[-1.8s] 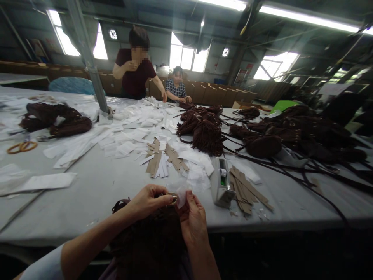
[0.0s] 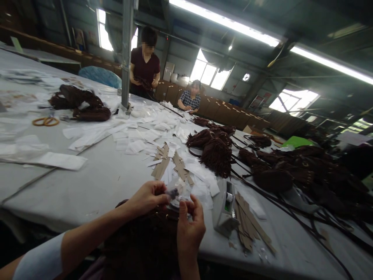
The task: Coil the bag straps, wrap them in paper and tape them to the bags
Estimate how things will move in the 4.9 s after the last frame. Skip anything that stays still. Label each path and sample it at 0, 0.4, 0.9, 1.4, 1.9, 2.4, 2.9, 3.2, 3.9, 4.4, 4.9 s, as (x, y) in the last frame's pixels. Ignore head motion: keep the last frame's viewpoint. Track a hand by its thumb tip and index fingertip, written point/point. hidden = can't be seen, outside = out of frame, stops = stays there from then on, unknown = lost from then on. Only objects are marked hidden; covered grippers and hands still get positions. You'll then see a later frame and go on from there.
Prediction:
brown fringed bag: (143, 245) (138, 246) (134, 241) (131, 234) (132, 234) (130, 237) (127, 235) (124, 243) (118, 250) (130, 250) (139, 243)
white paper sleeve: (180, 194) (175, 193) (171, 184) (162, 182) (159, 182) (152, 183) (150, 184) (144, 185) (138, 193) (138, 204) (151, 202)
left hand: (174, 198)/(168, 199) (171, 196)/(172, 195) (168, 185)/(164, 188) (144, 185)/(144, 190) (151, 183)/(156, 183) (147, 182)/(150, 181) (129, 190)/(133, 197) (134, 200)/(136, 202) (126, 208)/(135, 203) (124, 209)/(133, 214) (129, 212)/(130, 226)
right hand: (181, 201)/(185, 196) (172, 202)/(174, 195) (167, 193)/(165, 190) (162, 184)/(160, 186) (158, 186)/(156, 187) (150, 190)/(147, 191) (150, 187)/(149, 189) (142, 194)/(140, 198) (133, 207)/(130, 214) (151, 195)/(143, 205) (168, 179)/(169, 179)

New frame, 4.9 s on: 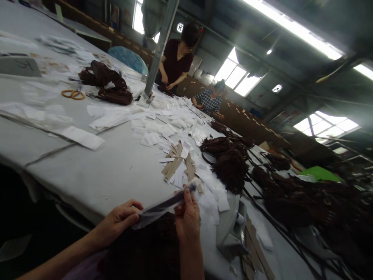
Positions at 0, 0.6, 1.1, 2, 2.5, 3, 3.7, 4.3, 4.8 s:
brown fringed bag: (146, 250) (157, 253) (158, 260) (153, 262) (138, 259) (140, 254) (140, 254) (142, 255) (144, 257)
white paper sleeve: (163, 208) (171, 213) (193, 209) (184, 210) (167, 208) (168, 203) (169, 200) (166, 199) (158, 209)
left hand: (139, 213)/(137, 226) (137, 215)/(140, 220) (193, 218)/(190, 221) (177, 216)/(169, 219) (163, 209)/(158, 211) (167, 198)/(157, 203) (166, 198)/(165, 204) (164, 195)/(165, 202) (167, 204)/(158, 214)
right hand: (186, 189)/(185, 187) (212, 199)/(207, 202) (214, 201)/(206, 209) (199, 211)/(192, 202) unknown

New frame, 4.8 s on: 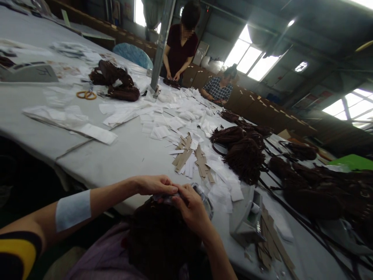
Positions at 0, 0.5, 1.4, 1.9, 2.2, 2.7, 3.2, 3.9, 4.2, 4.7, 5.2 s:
brown fringed bag: (160, 237) (160, 238) (166, 213) (166, 201) (165, 195) (168, 184) (167, 184) (164, 212) (163, 218) (163, 220) (164, 231)
white paper sleeve: (171, 196) (176, 198) (177, 190) (173, 184) (173, 180) (168, 169) (169, 171) (167, 171) (168, 173) (172, 178) (177, 194)
brown cardboard strip: hidden hidden hidden hidden hidden (183, 157) (191, 145) (174, 172) (172, 177) (176, 183) (175, 186)
left hand: (179, 190)/(171, 200) (181, 195)/(175, 198) (177, 187)/(176, 192) (175, 178)/(172, 186) (174, 174)/(172, 182) (167, 164)/(169, 174) (168, 166)/(169, 175) (164, 167)/(166, 174) (166, 171)/(165, 177) (169, 179)/(167, 184) (174, 198)/(169, 198)
right hand: (176, 196)/(171, 185) (182, 200)/(179, 190) (180, 194)/(178, 185) (178, 186)/(175, 183) (180, 182)/(173, 175) (185, 148)/(184, 149) (198, 133)/(197, 135) (175, 171)/(173, 179) (172, 174)/(171, 183) (176, 182)/(179, 178) (177, 195)/(177, 184)

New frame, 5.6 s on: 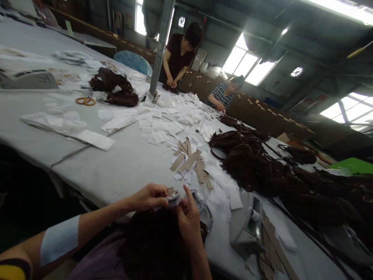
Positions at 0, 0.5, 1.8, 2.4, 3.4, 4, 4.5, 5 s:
brown fringed bag: (156, 245) (158, 251) (158, 243) (156, 244) (155, 248) (153, 251) (157, 254) (158, 253)
white paper sleeve: (173, 200) (173, 208) (172, 197) (170, 195) (172, 204) (172, 209) (172, 213) (174, 214)
brown cardboard strip: (171, 191) (173, 218) (170, 194) (169, 193) (174, 192) (176, 202) (182, 201) (180, 208)
left hand: (169, 203)/(166, 204) (172, 212)/(170, 214) (171, 198)/(173, 195) (171, 196)/(171, 194) (174, 209)/(178, 204) (175, 211)/(176, 209) (172, 214)/(173, 216) (173, 214)/(169, 218)
right hand: (176, 204)/(182, 186) (178, 197)/(174, 196) (189, 193)/(184, 191) (171, 208)/(169, 203) (176, 196)/(177, 189) (179, 201)/(174, 203) (177, 205)/(178, 208) (184, 209)/(179, 188)

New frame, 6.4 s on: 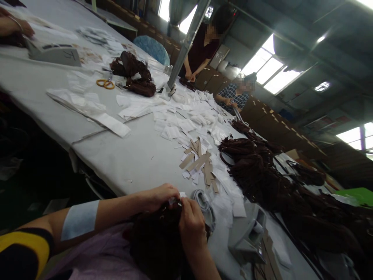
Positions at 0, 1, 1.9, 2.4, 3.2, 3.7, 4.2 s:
brown fringed bag: (159, 243) (164, 248) (168, 247) (172, 253) (172, 263) (179, 256) (176, 253)
white paper sleeve: (174, 201) (180, 196) (182, 197) (186, 204) (181, 214) (178, 209) (176, 205)
brown cardboard strip: (181, 196) (180, 193) (182, 195) (186, 202) (181, 213) (179, 207) (177, 203)
piece of clear tape: hidden hidden hidden hidden hidden (261, 251) (258, 267)
left hand: (183, 196)/(178, 202) (184, 193)/(179, 201) (185, 191)/(177, 200) (190, 204)/(183, 210) (182, 217)/(180, 221) (179, 211)/(176, 218) (177, 207)/(173, 214)
right hand: (185, 204)/(179, 197) (180, 203)/(176, 207) (181, 206)/(176, 209) (206, 252)/(206, 241) (193, 220)/(193, 209) (265, 252)/(259, 255) (263, 268)/(254, 267)

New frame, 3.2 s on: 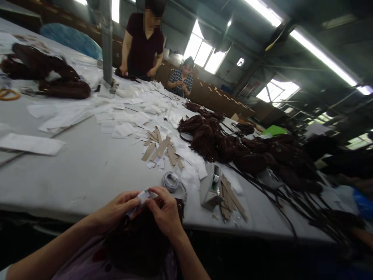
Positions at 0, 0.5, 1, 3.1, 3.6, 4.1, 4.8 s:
brown fringed bag: (143, 241) (150, 232) (148, 232) hidden hidden (107, 206) (130, 229)
white paper sleeve: (143, 198) (141, 195) (140, 193) hidden hidden (115, 177) (112, 183)
brown cardboard strip: (143, 196) (142, 193) (140, 191) hidden hidden hidden (113, 179)
piece of clear tape: hidden (220, 192) (220, 204) hidden hidden hidden hidden
right hand: (155, 196)/(155, 187) (221, 191)/(219, 196) (221, 202)/(219, 206) unknown

